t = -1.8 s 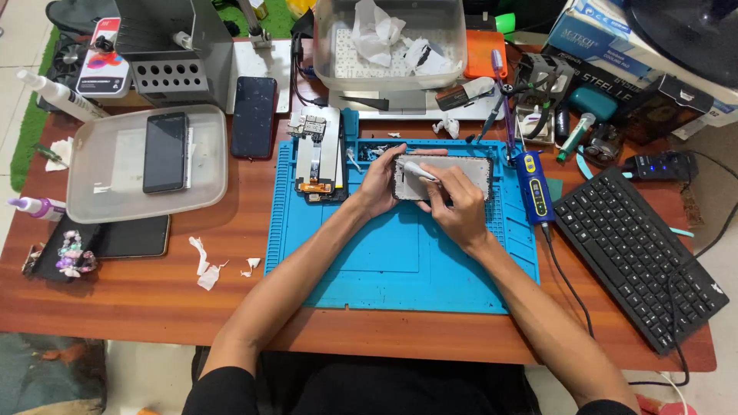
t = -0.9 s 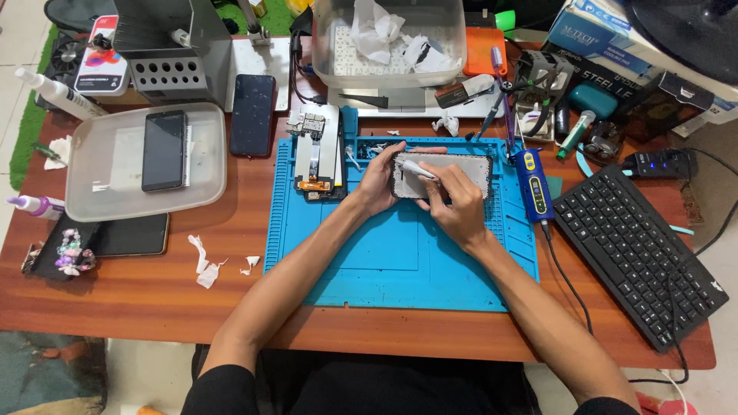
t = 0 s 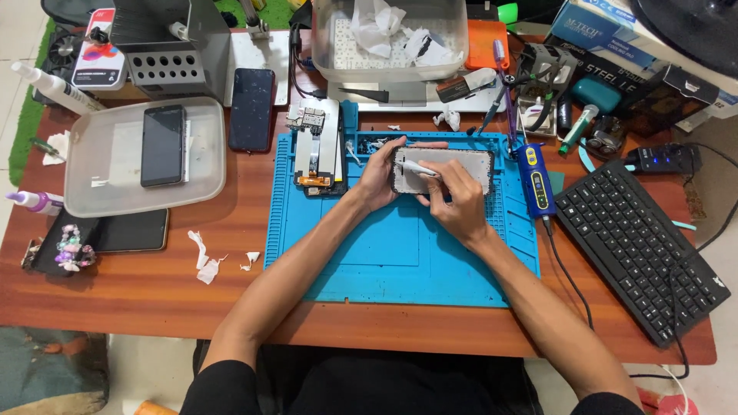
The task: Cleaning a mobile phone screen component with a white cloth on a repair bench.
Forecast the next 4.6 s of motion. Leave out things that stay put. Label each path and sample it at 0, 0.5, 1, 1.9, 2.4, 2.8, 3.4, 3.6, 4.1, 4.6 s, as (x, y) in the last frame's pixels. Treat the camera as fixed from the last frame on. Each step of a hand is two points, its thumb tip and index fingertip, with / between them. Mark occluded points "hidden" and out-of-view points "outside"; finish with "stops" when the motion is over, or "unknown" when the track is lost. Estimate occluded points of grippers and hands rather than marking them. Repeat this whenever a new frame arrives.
small white tube: (420, 169) (420, 170) (418, 172) (417, 176) (416, 179) (415, 180) (415, 183) stops
right hand: (422, 175)/(419, 165) (423, 176)/(418, 166) (423, 177)/(420, 168) (423, 180)/(418, 173) (420, 183)/(417, 177) (420, 184)/(415, 180) (417, 186)/(414, 182) (417, 187)/(415, 185) (412, 189)/(414, 190) (411, 191)/(417, 193)

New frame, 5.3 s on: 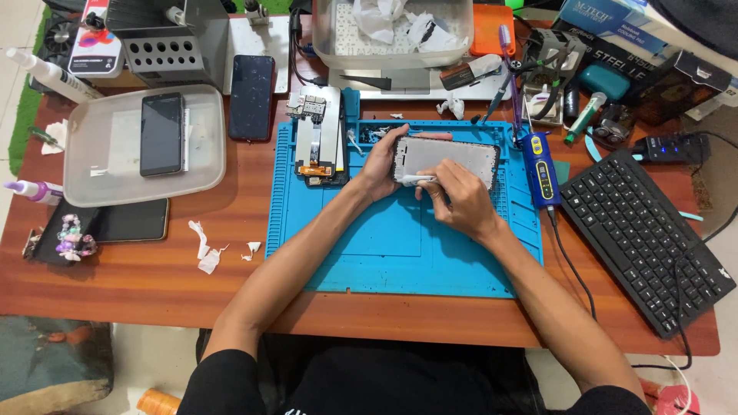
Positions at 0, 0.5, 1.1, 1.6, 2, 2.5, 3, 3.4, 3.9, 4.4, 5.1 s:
phone frame with silver backing: (446, 161) (446, 162) (446, 162) (446, 162) (445, 162) (446, 162) (444, 161) (430, 152) (419, 149) (431, 144) (436, 156)
small white tube: (420, 179) (423, 178) (426, 178) (429, 177) (431, 178) (434, 177) (441, 175) (480, 139) (476, 143) (462, 138) (444, 153)
left hand: (408, 120)/(429, 141) (407, 123)/(429, 140) (411, 119)/(451, 134) (408, 121)/(435, 136) (405, 127)/(429, 138) (410, 118)/(440, 132) (407, 118)/(440, 130) (387, 121)/(429, 124) (384, 148)/(413, 131) (408, 131)/(429, 123) (392, 110)/(448, 126)
right hand: (418, 180)/(419, 182) (423, 179)/(423, 179) (425, 178)/(426, 179) (427, 176)/(427, 178) (429, 176)/(429, 179) (432, 175)/(433, 178) (438, 174)/(438, 175) (485, 144)/(480, 135) (471, 146)/(472, 135) (460, 147)/(465, 133) (444, 156)/(446, 150)

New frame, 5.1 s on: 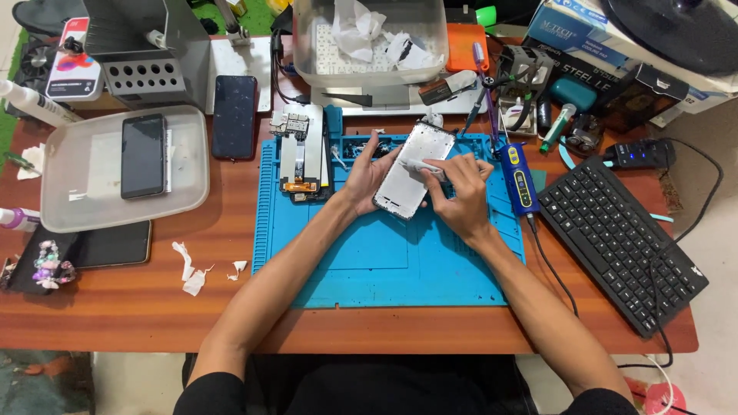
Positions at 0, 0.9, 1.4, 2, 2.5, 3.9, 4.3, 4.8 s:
small white tube: (423, 167) (421, 170) (420, 171) (419, 172) (420, 173) (418, 176) stops
right hand: (423, 170)/(425, 164) (418, 172)/(420, 167) (418, 173)/(419, 169) (417, 175)/(418, 169) (417, 174)/(417, 171) (416, 177)/(417, 174) (413, 181)/(413, 178) (413, 182)/(412, 178)

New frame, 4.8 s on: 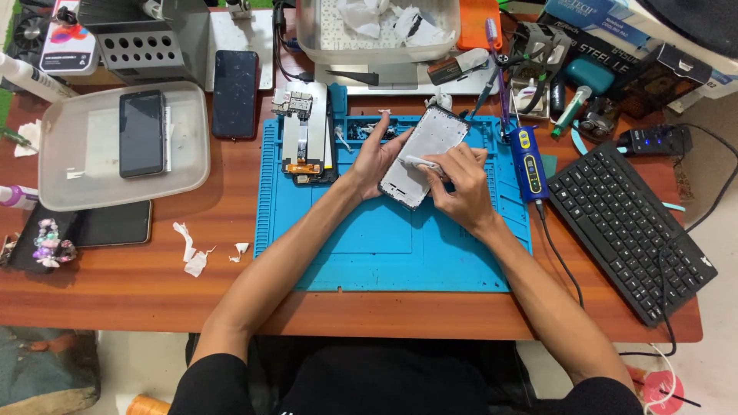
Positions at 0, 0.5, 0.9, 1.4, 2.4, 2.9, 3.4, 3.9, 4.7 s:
small white tube: (424, 164) (424, 165) (418, 168) (417, 168) (402, 185) (402, 186) (405, 183) stops
right hand: (420, 165)/(419, 161) (419, 166)/(420, 163) (417, 170)/(417, 167) (417, 171)/(416, 167) (405, 189)/(404, 186) (405, 189)/(402, 186) (407, 187)/(403, 182) stops

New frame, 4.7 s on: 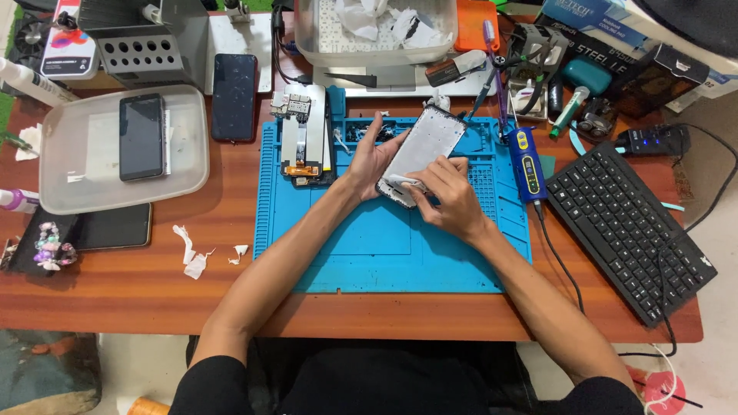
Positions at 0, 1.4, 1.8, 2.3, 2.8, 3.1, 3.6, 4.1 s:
phone frame with silver backing: (420, 157) (419, 158) (422, 157) (421, 155) (408, 165) (406, 167) (403, 174) (404, 179)
small white tube: (406, 181) (414, 173) (422, 164) (429, 157) (427, 151) (426, 150) (441, 143) (439, 144)
left hand: (374, 113)/(430, 126) (374, 114)/(426, 128) (376, 114)/(427, 129) (379, 113)/(424, 125) (388, 113)/(426, 132) (393, 113)/(428, 140) (408, 124)/(435, 150) (409, 130)/(436, 158)
right hand: (406, 184)/(404, 181) (411, 175)/(411, 172) (418, 167)/(420, 164) (429, 160)/(428, 153) (425, 160)/(428, 145) (424, 159)/(427, 142) (437, 148)/(442, 134) (435, 148)/(438, 137)

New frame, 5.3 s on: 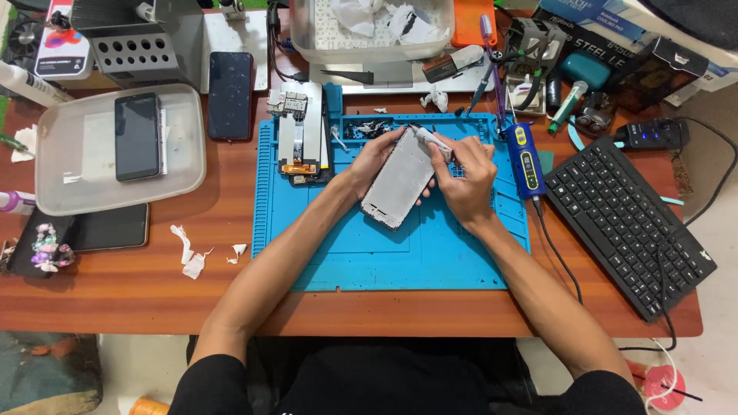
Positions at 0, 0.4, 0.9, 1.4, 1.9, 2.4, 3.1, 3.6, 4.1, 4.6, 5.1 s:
left hand: (410, 128)/(432, 155) (409, 128)/(432, 156) (402, 127)/(429, 152) (398, 122)/(430, 151) (395, 121)/(429, 152) stops
right hand: (431, 144)/(434, 133) (429, 146)/(432, 136) (428, 147)/(431, 137) (426, 148)/(429, 140) (425, 150)/(427, 142) (426, 152)/(427, 144) (427, 150)/(428, 141) (429, 147)/(431, 139) (425, 151)/(426, 143) stops

